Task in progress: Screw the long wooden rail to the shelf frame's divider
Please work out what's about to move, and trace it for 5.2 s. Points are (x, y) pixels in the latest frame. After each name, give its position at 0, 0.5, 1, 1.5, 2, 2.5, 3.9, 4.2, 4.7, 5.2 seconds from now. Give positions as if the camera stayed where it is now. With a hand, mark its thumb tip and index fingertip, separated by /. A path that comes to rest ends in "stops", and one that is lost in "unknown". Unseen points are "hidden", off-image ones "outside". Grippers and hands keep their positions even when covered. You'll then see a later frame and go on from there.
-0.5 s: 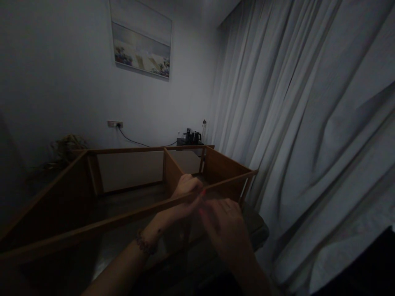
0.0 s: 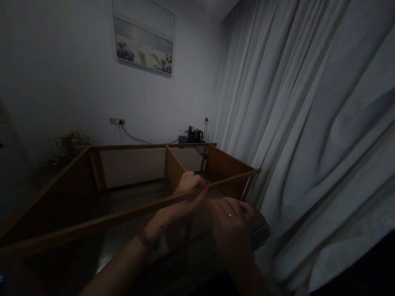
right hand: (212, 205)/(205, 205) (212, 203)/(210, 227) (215, 201)/(213, 220) (210, 202)/(212, 213) (214, 200)/(212, 206) (206, 212)/(199, 207) (213, 203)/(206, 199) (215, 203)/(212, 190) (209, 207)/(205, 207) (205, 210)/(204, 202)

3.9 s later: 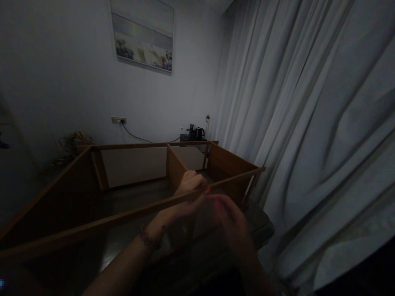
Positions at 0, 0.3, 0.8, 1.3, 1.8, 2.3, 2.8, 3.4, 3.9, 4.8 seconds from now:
right hand: (216, 203)/(209, 199) (218, 203)/(215, 190) (212, 208)/(208, 207) (208, 210)/(207, 203) (217, 206)/(212, 206) (216, 202)/(207, 214) (212, 212)/(204, 207) (218, 207)/(213, 198) (224, 197)/(211, 210) (209, 214)/(196, 205)

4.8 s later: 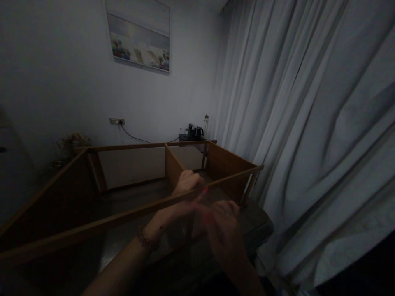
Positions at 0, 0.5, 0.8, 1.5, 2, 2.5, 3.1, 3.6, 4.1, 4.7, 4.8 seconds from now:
right hand: (205, 214)/(193, 205) (211, 209)/(212, 209) (218, 206)/(213, 201) (216, 205)/(225, 186) (215, 205)/(213, 201) (212, 213)/(206, 211) (215, 207)/(209, 204) (227, 198)/(214, 211) (225, 190)/(211, 203) (204, 216)/(194, 218) (208, 214)/(198, 212)

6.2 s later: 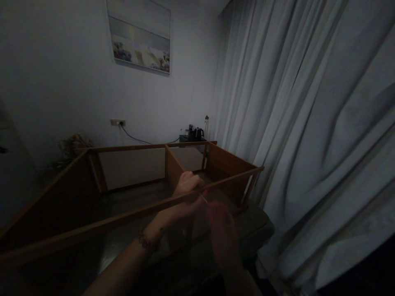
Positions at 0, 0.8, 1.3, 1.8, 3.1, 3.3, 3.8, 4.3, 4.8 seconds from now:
right hand: (223, 208)/(207, 208) (217, 208)/(205, 199) (213, 207)/(202, 193) (204, 220)/(197, 198) (219, 205)/(222, 199) (214, 206)/(211, 201) (210, 218)/(210, 213) (220, 200)/(214, 193) (216, 209)/(213, 200)

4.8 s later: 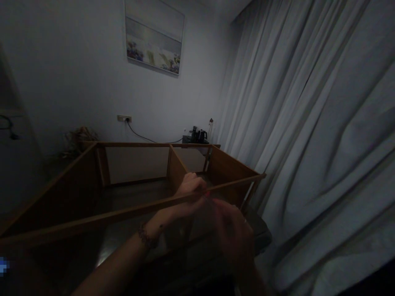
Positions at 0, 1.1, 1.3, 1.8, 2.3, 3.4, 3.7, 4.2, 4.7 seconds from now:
right hand: (216, 212)/(214, 203) (220, 208)/(218, 203) (217, 215)/(212, 211) (213, 211)/(206, 205) (202, 219)/(202, 215) (214, 205)/(206, 199) (212, 216)/(209, 209) (222, 200)/(217, 189) (213, 210)/(208, 200)

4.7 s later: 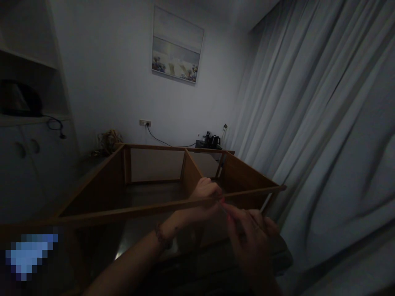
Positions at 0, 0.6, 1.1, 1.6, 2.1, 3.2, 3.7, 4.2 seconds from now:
right hand: (228, 217)/(223, 207) (223, 226)/(228, 207) (230, 212)/(221, 201) (227, 216)/(220, 205) (232, 215)/(230, 204) (225, 218)/(220, 207) (228, 211)/(227, 202) (231, 218)/(237, 243)

